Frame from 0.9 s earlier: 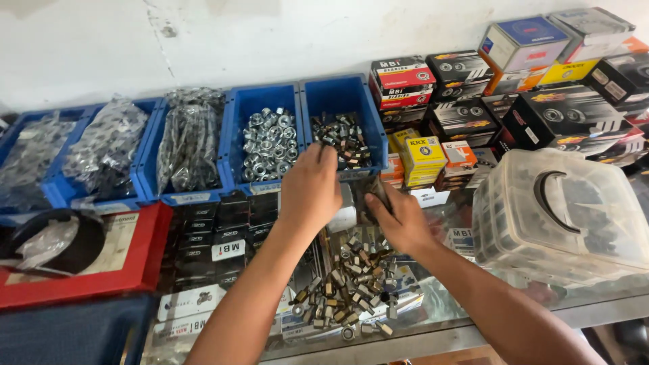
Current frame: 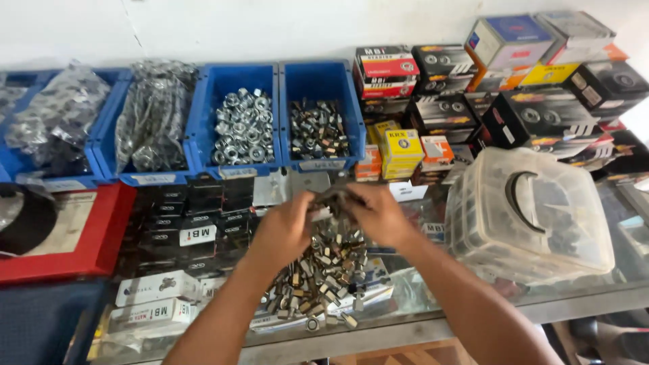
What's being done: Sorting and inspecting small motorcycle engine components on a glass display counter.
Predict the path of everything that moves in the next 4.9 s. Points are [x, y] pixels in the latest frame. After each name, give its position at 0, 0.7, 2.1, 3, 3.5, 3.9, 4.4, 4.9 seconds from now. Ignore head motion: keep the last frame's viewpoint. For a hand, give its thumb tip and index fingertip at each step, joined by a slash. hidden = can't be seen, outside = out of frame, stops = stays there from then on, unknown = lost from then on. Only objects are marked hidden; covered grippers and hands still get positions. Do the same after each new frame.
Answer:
left hand: [306, 218]/[312, 197] [304, 163]/[312, 149] [329, 199]/[326, 194] [317, 210]/[323, 205] [320, 237]/[321, 234] [323, 195]/[325, 191] [328, 195]/[327, 199] [327, 193]/[322, 193]
right hand: [344, 205]/[337, 202] [351, 205]/[352, 209] [333, 206]/[344, 216] [344, 196]/[355, 206] [344, 193]/[353, 209] [348, 193]/[340, 198] [339, 207]/[353, 216] [341, 205]/[349, 191]

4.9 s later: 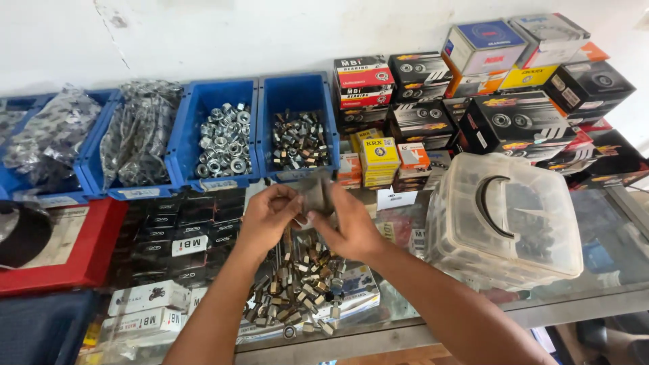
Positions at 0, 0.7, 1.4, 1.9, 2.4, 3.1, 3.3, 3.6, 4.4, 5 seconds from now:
small grey-brown rag: [316, 195] [326, 192] [327, 193] [325, 189] [317, 201] [337, 183] [336, 183] [334, 183] [316, 199] [322, 190]
small metal hex nut: [302, 215] [299, 168] hidden hidden hidden hidden hidden hidden hidden hidden
small metal hex nut: hidden hidden hidden [303, 211] [309, 208] [294, 149] hidden hidden hidden hidden
left hand: [303, 201]/[299, 201] [307, 173]/[294, 173] [301, 246]/[307, 237] [305, 218]/[300, 216] [305, 206]/[303, 198] [285, 146]/[272, 140] [327, 214]/[321, 219] [338, 236]/[317, 238] [308, 209]/[310, 201] [314, 210]/[308, 188]
right hand: [309, 213]/[317, 198] [323, 209]/[337, 209] [325, 205]/[337, 209] [326, 200]/[324, 193] [320, 210]/[316, 201] [325, 188]/[344, 206] [324, 186]/[339, 203] [323, 187]/[342, 207] [312, 216]/[312, 199] [325, 196]/[319, 204]

